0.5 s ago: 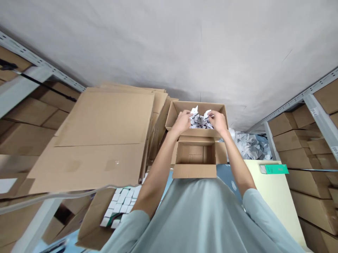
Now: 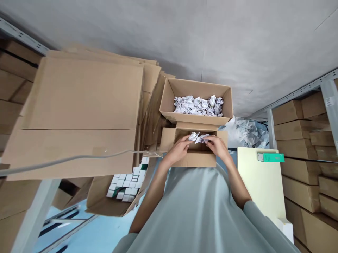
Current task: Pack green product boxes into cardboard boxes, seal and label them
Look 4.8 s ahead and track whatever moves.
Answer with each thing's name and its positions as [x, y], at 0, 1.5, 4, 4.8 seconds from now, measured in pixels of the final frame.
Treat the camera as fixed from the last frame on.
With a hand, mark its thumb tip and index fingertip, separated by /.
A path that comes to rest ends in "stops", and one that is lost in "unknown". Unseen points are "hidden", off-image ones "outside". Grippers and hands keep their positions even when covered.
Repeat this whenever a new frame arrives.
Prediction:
small cardboard shipping box: [195, 145] [195, 145] [263, 208] [275, 212]
crumpled white paper wad: [194, 137] [228, 175] stops
crumpled white paper wad: [204, 138] [242, 192] stops
small bunch of crumpled paper: hidden [188, 103] [233, 183] [233, 183]
left hand: [187, 144]/[195, 141] [185, 104]/[190, 100] [248, 186]/[257, 180] [266, 196]/[275, 192]
right hand: [206, 140]/[202, 139] [191, 97]/[189, 98] [265, 233]/[269, 226] [274, 234]/[277, 229]

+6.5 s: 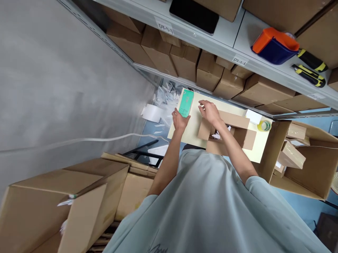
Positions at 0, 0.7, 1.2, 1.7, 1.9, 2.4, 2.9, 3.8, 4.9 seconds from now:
small cardboard shipping box: [227, 135] [227, 135] [227, 135] [227, 135] [227, 135] [227, 135] [227, 135] [225, 133] [145, 220]
green product box: [186, 103] [199, 104] [238, 133] [235, 135] [233, 135] [225, 127] [220, 129] [125, 227] [125, 227]
left hand: [190, 117]/[176, 107] [194, 119]/[192, 110] [228, 142]/[226, 133] [227, 147]/[225, 140] [223, 144]/[224, 141] [221, 128]/[216, 126] [218, 128]/[218, 123] [210, 132]/[206, 127] [137, 236]/[133, 234]
right hand: [200, 106]/[197, 103] [216, 104]/[218, 96] [256, 126]/[249, 117] [262, 134]/[252, 124] [259, 134]/[251, 124] [247, 136]/[243, 130] [234, 140]/[231, 134] [237, 140]/[237, 133] [162, 202]/[158, 190]

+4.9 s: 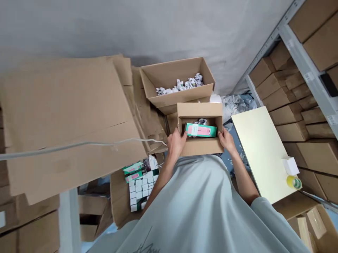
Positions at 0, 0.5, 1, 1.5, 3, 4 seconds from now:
small cardboard shipping box: [200, 129] [184, 121] stops
handful of crumpled paper: hidden hidden hidden hidden [187, 90] [180, 111]
left hand: [186, 132]/[180, 130] [172, 129]/[165, 127] [164, 123]/[154, 120] [163, 83]/[160, 78] [185, 95]/[186, 92] [177, 115]/[175, 106]
right hand: [219, 132]/[217, 127] [200, 121]/[200, 116] [201, 116]/[202, 112] [193, 79]/[192, 77] [190, 88]/[187, 89] [184, 115]/[181, 104]

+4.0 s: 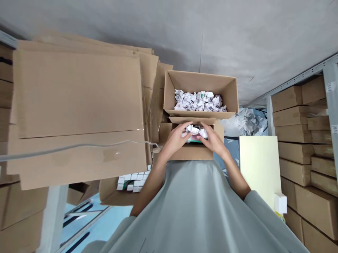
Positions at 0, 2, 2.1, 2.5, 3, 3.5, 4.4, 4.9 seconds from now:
small cardboard shipping box: [192, 142] [192, 142] [192, 142] [192, 142] [190, 139] [192, 141] [251, 175] [259, 182]
small crumpled paper ball: hidden [200, 99] [200, 96] [191, 122] [193, 131] stops
left hand: [191, 133]/[192, 122] [195, 102]/[200, 98] [195, 98]/[200, 94] [187, 124]/[192, 121] [172, 138]/[168, 128] [173, 142]/[172, 131] [241, 160]/[245, 154] [256, 166]/[260, 163]
right hand: [198, 136]/[198, 122] [202, 104]/[197, 95] [201, 100]/[196, 93] [194, 124]/[187, 119] [210, 136]/[209, 133] [212, 143]/[211, 136] [262, 195]/[263, 189] [261, 198]/[262, 196]

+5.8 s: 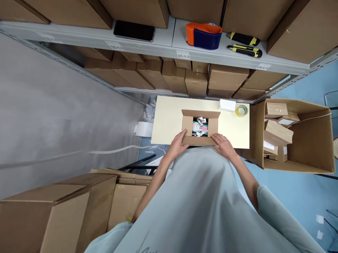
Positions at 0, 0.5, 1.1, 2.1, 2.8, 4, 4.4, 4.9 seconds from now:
small cardboard shipping box: [200, 129] [201, 125] [201, 126] [198, 123] stops
orange and blue tape dispenser: [204, 36] [204, 36] [204, 36] [204, 36] [204, 36] [198, 105] [196, 122] [196, 122]
left hand: [189, 144]/[187, 129] [189, 129]/[182, 109] [187, 124]/[188, 121] [184, 119]/[185, 118] [193, 102]/[194, 98] [181, 98]/[181, 90] [183, 119]/[185, 116] [183, 117]/[186, 116]
right hand: [213, 146]/[210, 137] [212, 124]/[219, 111] [215, 125]/[214, 125] [213, 122]/[211, 122] [210, 105]/[210, 106] [199, 113]/[202, 112] [199, 130]/[201, 127] [192, 129]/[198, 125]

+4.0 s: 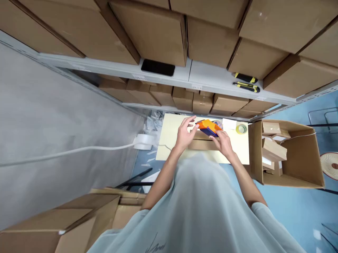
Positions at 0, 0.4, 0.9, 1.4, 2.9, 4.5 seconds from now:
orange and blue tape dispenser: [209, 128] [205, 142] [204, 142] [206, 144] [205, 143] [202, 139]
left hand: [197, 124]/[196, 117] [195, 140]/[196, 137] [195, 139]/[197, 137] [195, 141]/[196, 137] [187, 140]/[186, 141] [199, 146]/[193, 135]
right hand: [210, 136]/[211, 134] [207, 149]/[208, 146] [200, 147]/[205, 143] [202, 151]/[208, 147] [200, 150]/[211, 148] [195, 146]/[204, 144]

